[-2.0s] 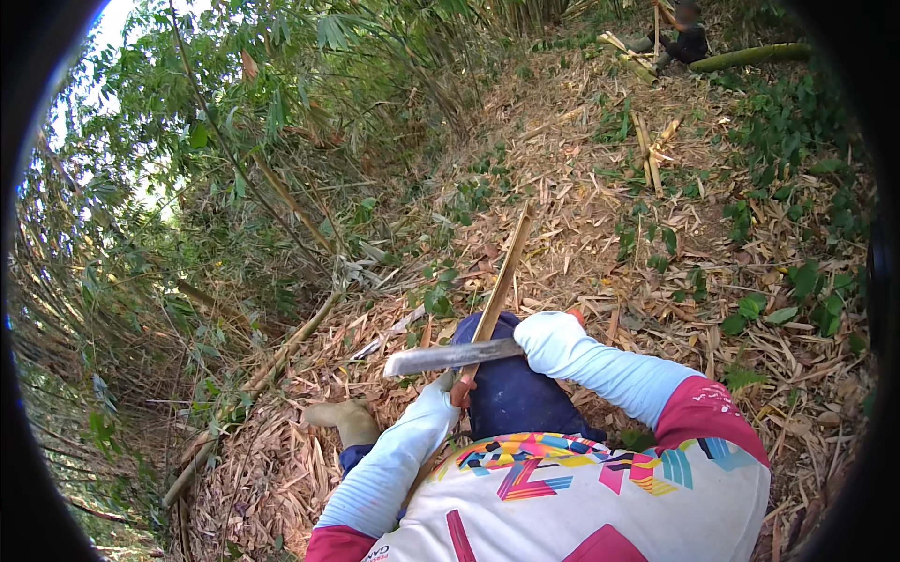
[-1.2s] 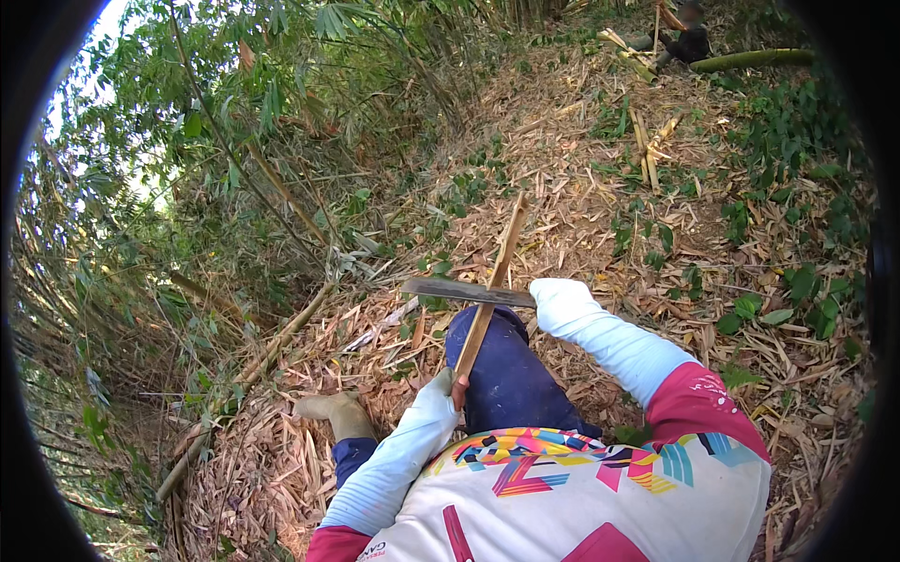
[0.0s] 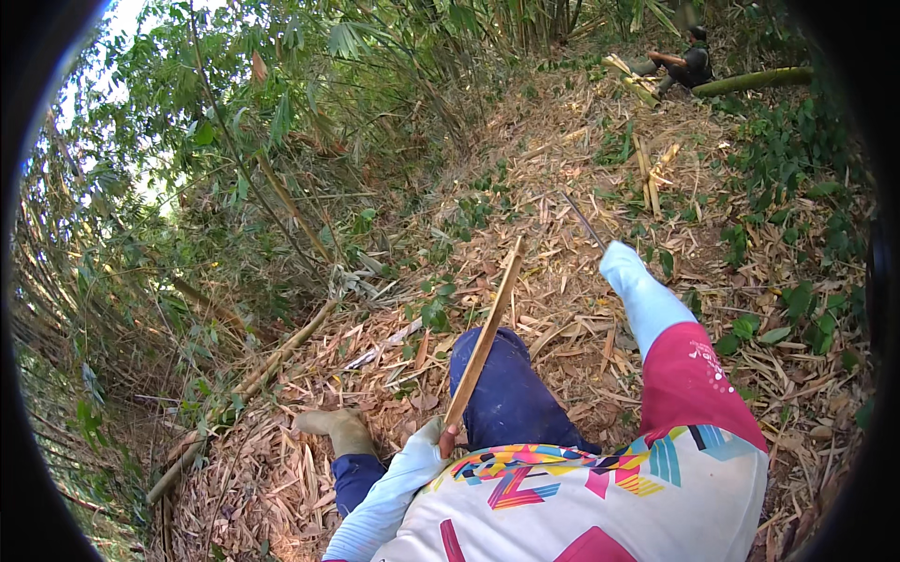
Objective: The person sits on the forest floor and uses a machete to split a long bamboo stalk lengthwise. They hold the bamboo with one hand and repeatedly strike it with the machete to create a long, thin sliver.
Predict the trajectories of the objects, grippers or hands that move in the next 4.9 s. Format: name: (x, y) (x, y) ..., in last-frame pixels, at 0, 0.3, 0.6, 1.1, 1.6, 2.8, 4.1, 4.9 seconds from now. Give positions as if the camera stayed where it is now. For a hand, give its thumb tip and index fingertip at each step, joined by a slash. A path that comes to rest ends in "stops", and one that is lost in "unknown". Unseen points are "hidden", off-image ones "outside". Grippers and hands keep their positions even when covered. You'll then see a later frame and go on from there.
machete: (588, 226) (612, 334) (589, 310) (469, 360) (484, 331) (505, 291) (553, 258) (503, 304)
split bamboo strip: (471, 370) (472, 369) (473, 365) (473, 364) (472, 366) (472, 375) (458, 393) (475, 374)
left hand: (451, 425)/(453, 433) (453, 423)/(458, 432) (454, 406)/(458, 418) (466, 408)/(459, 413) (458, 422)/(450, 427) (462, 412)/(458, 421) (431, 452)/(431, 454) (475, 424)/(458, 401)
right hand: (606, 263)/(607, 263) (592, 364)/(600, 360) (577, 319)/(583, 317) (534, 360)/(530, 357) (544, 331)/(541, 328) (549, 319)/(551, 315) (585, 298)/(585, 293) (552, 329)/(551, 323)

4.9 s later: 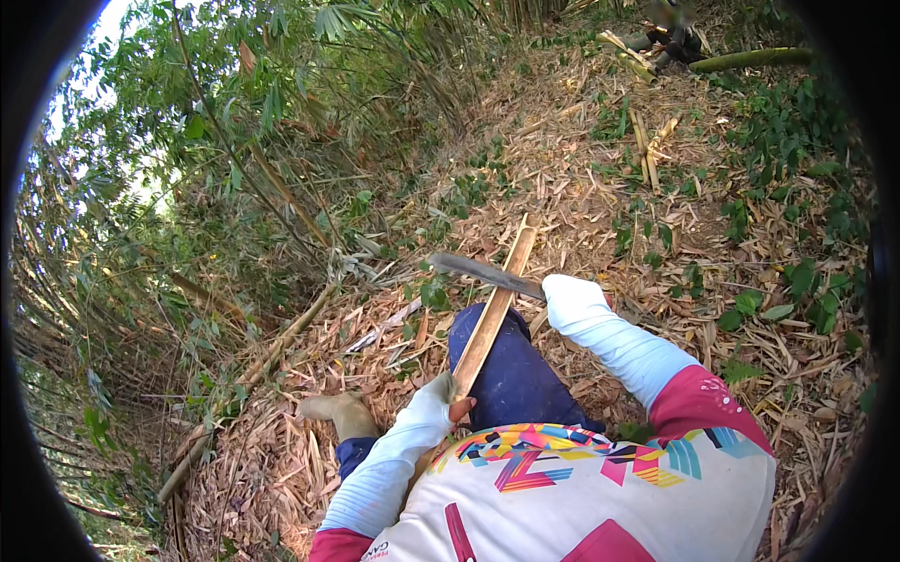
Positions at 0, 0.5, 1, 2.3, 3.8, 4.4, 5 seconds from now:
machete: (502, 278) (492, 321) (492, 299) (489, 338) (450, 235) (422, 318) (429, 308)
split bamboo strip: (475, 351) (474, 357) (467, 366) (469, 373) (328, 365) (201, 385) (203, 488)
left hand: (476, 403)/(459, 379) (465, 425)/(453, 406) (454, 438)/(443, 428) (455, 441)/(450, 427) (360, 410)/(352, 412) (290, 434)/(264, 418) (212, 486)/(210, 473)
right hand: (552, 304)/(551, 298) (549, 318)/(549, 316) (549, 307)/(551, 304) (555, 342)/(549, 340) (517, 274)/(528, 247) (477, 351)/(481, 330) (479, 329)/(485, 318)

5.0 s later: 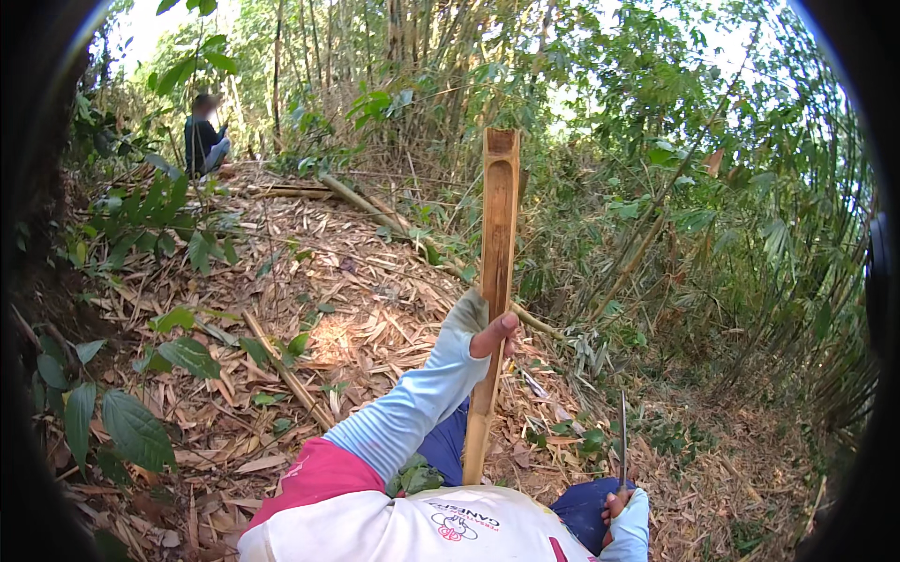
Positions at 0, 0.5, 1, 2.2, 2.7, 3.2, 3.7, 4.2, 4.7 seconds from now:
machete: (623, 452) (621, 451) (619, 449) (705, 342) (547, 358) (548, 373) (588, 312) (552, 380) (572, 359)
split bamboo strip: (494, 295) (429, 301) (410, 304) (513, 316) (569, 333) (583, 342) (590, 357) (593, 356) (597, 365)
left hand: (516, 315)/(505, 301) (444, 247)/(422, 227) (412, 231)/(399, 221) (510, 348)/(525, 336) (567, 391)/(562, 389) (574, 405)/(572, 397) (571, 427)/(568, 411) (580, 424)/(570, 421) (573, 434)/(572, 415)
right hand: (612, 496)/(621, 497) (614, 489)/(619, 490) (614, 488)/(619, 487) (645, 402)/(659, 400) (618, 390)/(621, 380) (630, 381)/(631, 379) (667, 343)/(669, 332) (635, 394)/(638, 389) (656, 381)/(656, 374)

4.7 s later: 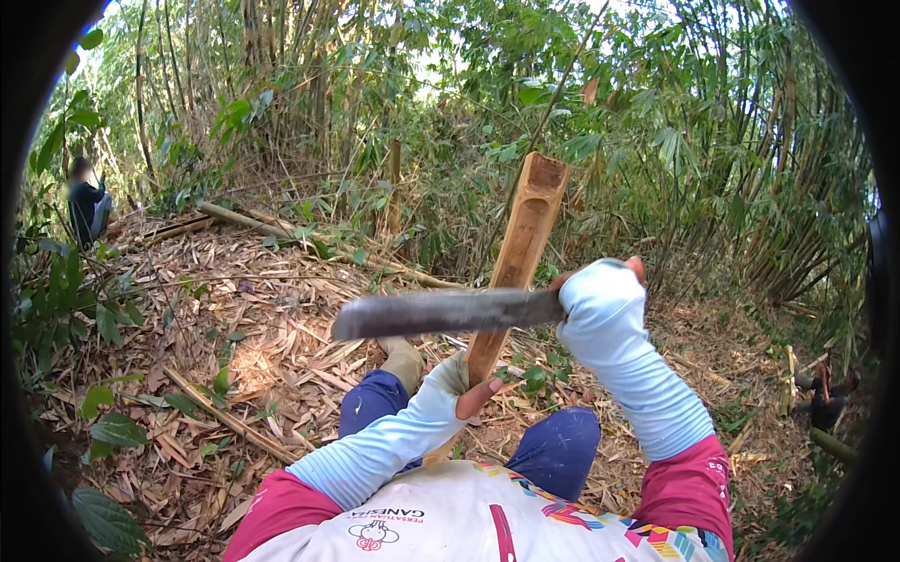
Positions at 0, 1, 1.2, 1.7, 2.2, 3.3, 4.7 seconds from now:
machete: (470, 311) (489, 303) (508, 227) (507, 266) (509, 248) (497, 375) (489, 380)
split bamboo strip: (499, 309) (511, 319) (514, 318) (514, 318) (509, 318) (346, 297) (280, 342)
left hand: (499, 383)/(492, 365) (508, 390)/(502, 379) (509, 392)/(504, 379) (509, 392)/(506, 375) (506, 389)/(501, 375) (352, 322)/(365, 291) (223, 232)/(216, 223)
right hand: (565, 309)/(563, 301) (593, 296)/(594, 290) (612, 259)/(612, 252) (616, 271)/(616, 263) (619, 267)/(617, 261) (499, 384)/(503, 378) (490, 411)/(492, 383)

